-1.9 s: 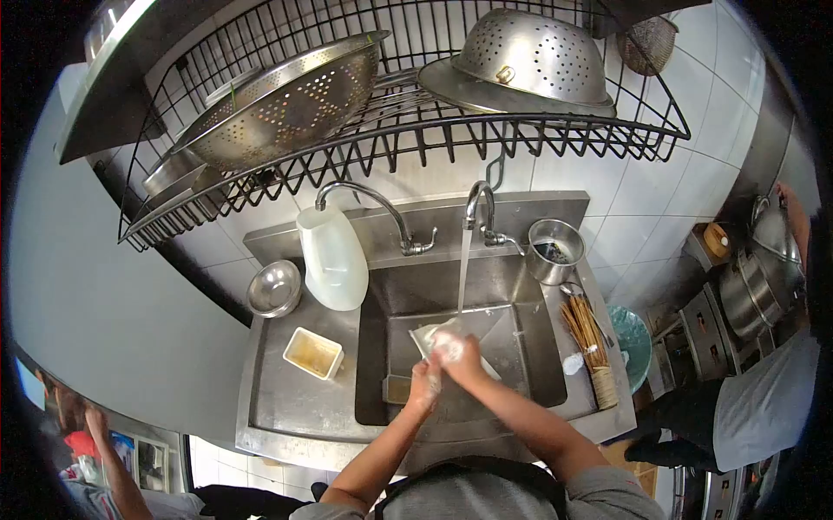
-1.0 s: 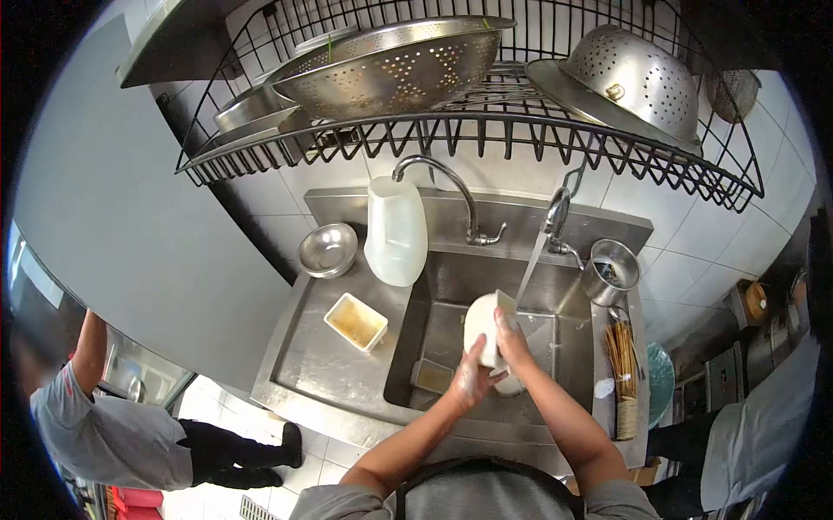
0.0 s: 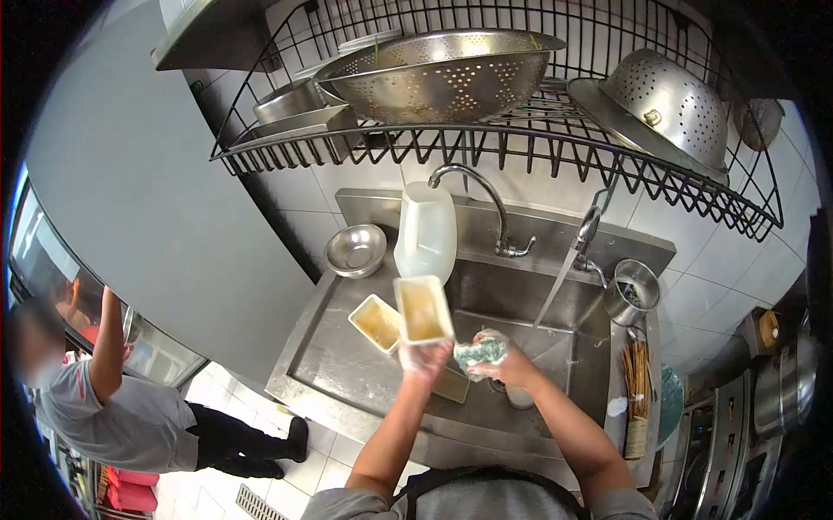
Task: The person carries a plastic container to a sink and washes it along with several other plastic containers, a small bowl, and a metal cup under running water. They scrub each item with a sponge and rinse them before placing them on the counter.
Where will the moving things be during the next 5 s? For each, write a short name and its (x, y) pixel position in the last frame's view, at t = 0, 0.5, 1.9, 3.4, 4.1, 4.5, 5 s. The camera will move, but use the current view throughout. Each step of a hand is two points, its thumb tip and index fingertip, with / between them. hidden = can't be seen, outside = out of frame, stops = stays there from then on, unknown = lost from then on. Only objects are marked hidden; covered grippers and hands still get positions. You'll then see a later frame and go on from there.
cream rectangular plastic container: (423, 311) (370, 321) stops
cream rectangular plastic container: (521, 394) (521, 394) hidden (515, 393) (516, 365) (507, 361) (513, 348)
soapy green sponge: (479, 354) (521, 329) (617, 290) (530, 372) (531, 344) (532, 341) (535, 372)
left hand: (407, 322)/(426, 312) (376, 349)/(418, 323) (524, 378)/(520, 370) (517, 374)/(510, 374) (501, 356)/(504, 354) (481, 346)/(493, 347) (482, 347)/(501, 341)
right hand: (474, 369)/(474, 343) (523, 340)/(514, 324) (622, 299)/(620, 291) (533, 406)/(524, 383) (534, 350)/(529, 338) (531, 352)/(527, 337) (556, 353)/(539, 347)

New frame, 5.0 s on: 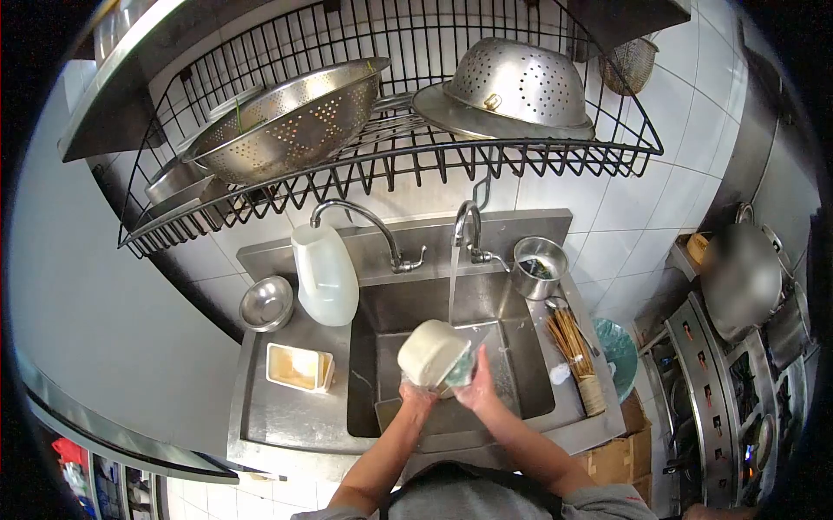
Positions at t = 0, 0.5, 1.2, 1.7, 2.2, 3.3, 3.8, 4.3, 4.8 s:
cream rectangular plastic container: (431, 354) (434, 359) (437, 353) (438, 353) (423, 355) (423, 361) (411, 332) (405, 337) (279, 365)
soapy green sponge: (461, 369) (446, 351) (437, 328) (447, 328) (423, 373) (440, 334) (442, 348) (444, 360) (445, 372)
left hand: (403, 362)/(420, 350) (429, 343)/(427, 340) (415, 345)/(438, 340) (416, 345)/(439, 341) (407, 337)/(428, 335) (378, 341)/(393, 366) (451, 354)/(435, 340) (430, 373)/(430, 370) (313, 380)/(312, 382)
right hand: (473, 346)/(456, 345) (438, 345)/(444, 343) (434, 347)/(432, 342) (432, 349)/(431, 344) (422, 392)/(422, 370) (433, 329)/(434, 326) (442, 349)/(425, 353) (434, 348)/(413, 358) (439, 351)/(433, 363)

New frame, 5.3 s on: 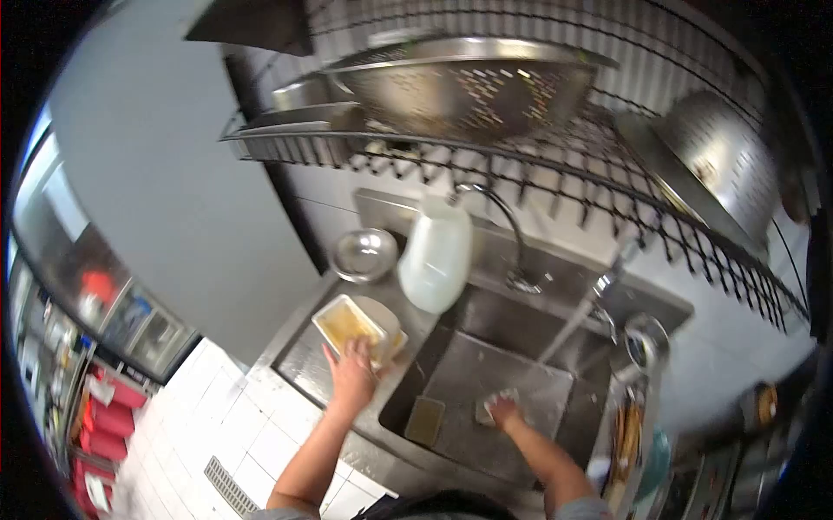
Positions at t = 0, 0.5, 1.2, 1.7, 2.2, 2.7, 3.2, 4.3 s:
cream rectangular plastic container: (487, 412) (492, 424) (504, 393) (518, 387) (518, 387) (514, 380) (504, 390) (512, 375)
soapy green sponge: (500, 403) (508, 396) (529, 377) (520, 370) (525, 364) (489, 389) (566, 381) hidden
left hand: (389, 367)/(366, 339) (461, 430)/(458, 393) (479, 368)/(506, 372) (494, 365)/(520, 372) (497, 356)/(523, 363) (494, 349)/(517, 361) (469, 340)/(486, 358) (533, 410)/(528, 405)
right hand: (493, 415)/(488, 405) (499, 426)/(501, 421) (527, 366)/(537, 361) (510, 383)/(510, 382) (508, 379)/(511, 374) (477, 408)/(492, 387) (549, 375)/(558, 366) (530, 379)/(508, 372)

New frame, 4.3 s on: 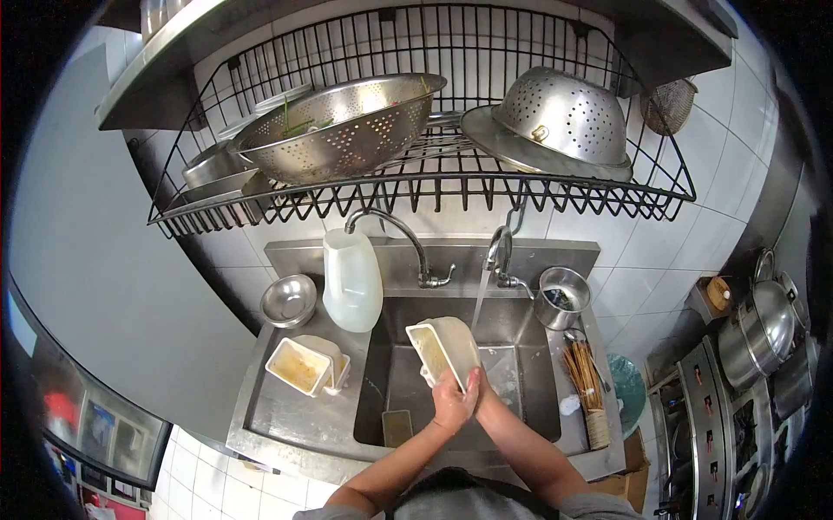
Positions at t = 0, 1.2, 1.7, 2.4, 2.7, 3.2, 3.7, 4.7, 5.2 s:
cream rectangular plastic container: (444, 350) (436, 364) (436, 333) (412, 396) (269, 349) (282, 390) (280, 406) stops
cream rectangular plastic container: (397, 428) (397, 428) (397, 428) (397, 428) (397, 428) (397, 428) (397, 428) (459, 383) (483, 405)
soapy green sponge: hidden (453, 331) (451, 379) (434, 379) (439, 366) (444, 404) (456, 381) (553, 299) (511, 374)
left hand: (474, 371)/(468, 369) (390, 351)/(421, 349) (430, 344)/(428, 362) (409, 374)/(401, 374) (295, 371)/(279, 383) (321, 398)/(310, 395) (361, 410)/(352, 395) (462, 378)/(457, 373) (484, 396)/(482, 398)
right hand: (466, 352)/(445, 354) (453, 328)/(446, 329) (461, 346)/(436, 350) (418, 394)/(420, 365) (427, 374)/(436, 355) (433, 409)/(438, 394) (452, 394)/(451, 380) (545, 302)/(548, 294) (502, 383)/(503, 371)

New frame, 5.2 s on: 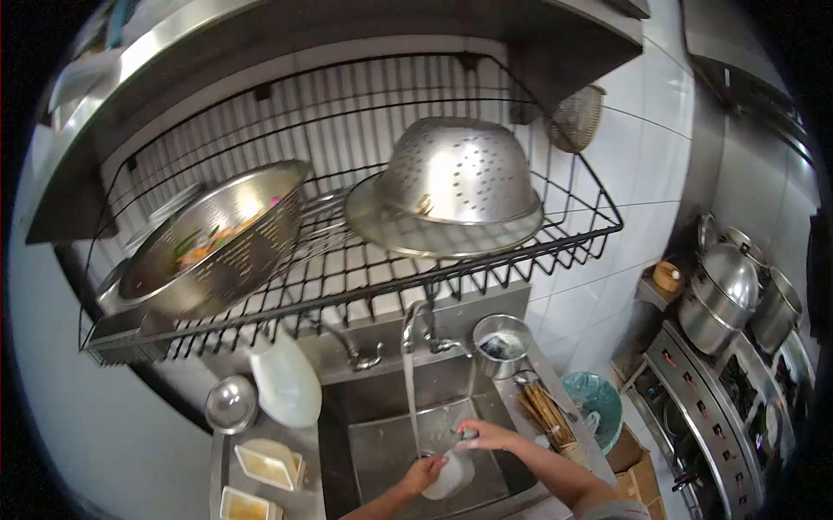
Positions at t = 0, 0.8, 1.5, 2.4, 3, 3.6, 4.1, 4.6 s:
cream rectangular plastic container: (446, 474) (391, 458) (391, 445) (382, 471) (393, 450) (392, 445) (378, 451) (385, 438)
soapy green sponge: (466, 437) (396, 430) hidden (383, 466) (376, 465) (369, 472) (389, 438) (363, 464)
left hand: (446, 463)/(445, 464) (385, 458)/(376, 441) (360, 442)/(387, 435) (349, 441)/(385, 441) (344, 440)/(365, 459) (346, 450)/(365, 448) (353, 457)/(369, 441) (355, 454)/(367, 439)
right hand: (460, 448)/(458, 435) (393, 412)/(386, 423) (392, 468)/(387, 462) (377, 477)/(377, 461) (375, 463)/(371, 450) (368, 477)/(365, 470) (384, 440)/(378, 430) (368, 473)/(360, 469)

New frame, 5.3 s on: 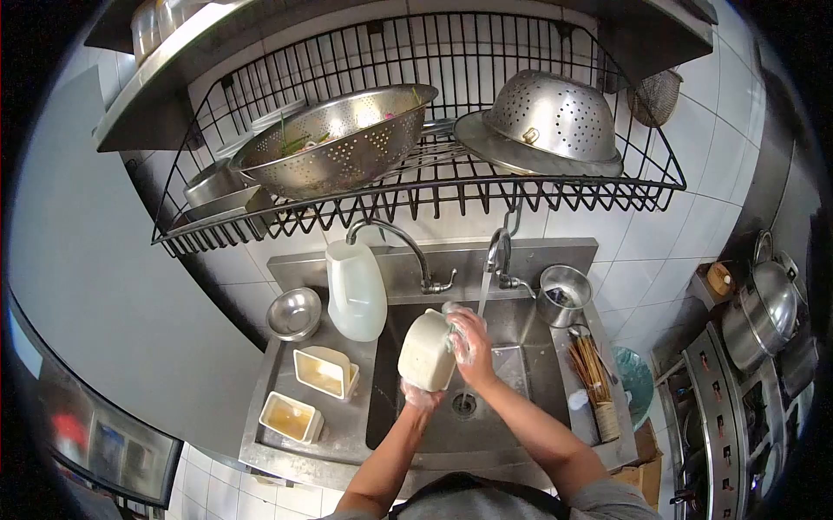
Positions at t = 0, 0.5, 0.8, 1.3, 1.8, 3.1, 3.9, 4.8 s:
cream rectangular plastic container: (427, 351) (445, 361) (447, 358) (441, 370) (469, 357) (471, 345) (471, 339) (483, 337)
soapy green sponge: (457, 337) (424, 369) (426, 365) (467, 338) (482, 334) (571, 287) stops
left hand: (406, 357)/(424, 342) (402, 340)/(417, 364) (410, 337)/(426, 359) (395, 349)/(422, 356) (455, 326)/(460, 345) (491, 303)/(491, 301) (438, 329)/(469, 320) (499, 318)/(496, 305)
right hand: (452, 335)/(451, 320) (420, 361)/(429, 355) (416, 364)/(423, 348) (459, 333)/(463, 331) (480, 344)/(478, 328) (475, 308)/(471, 309) (458, 326)/(462, 327) (488, 309)/(481, 310)

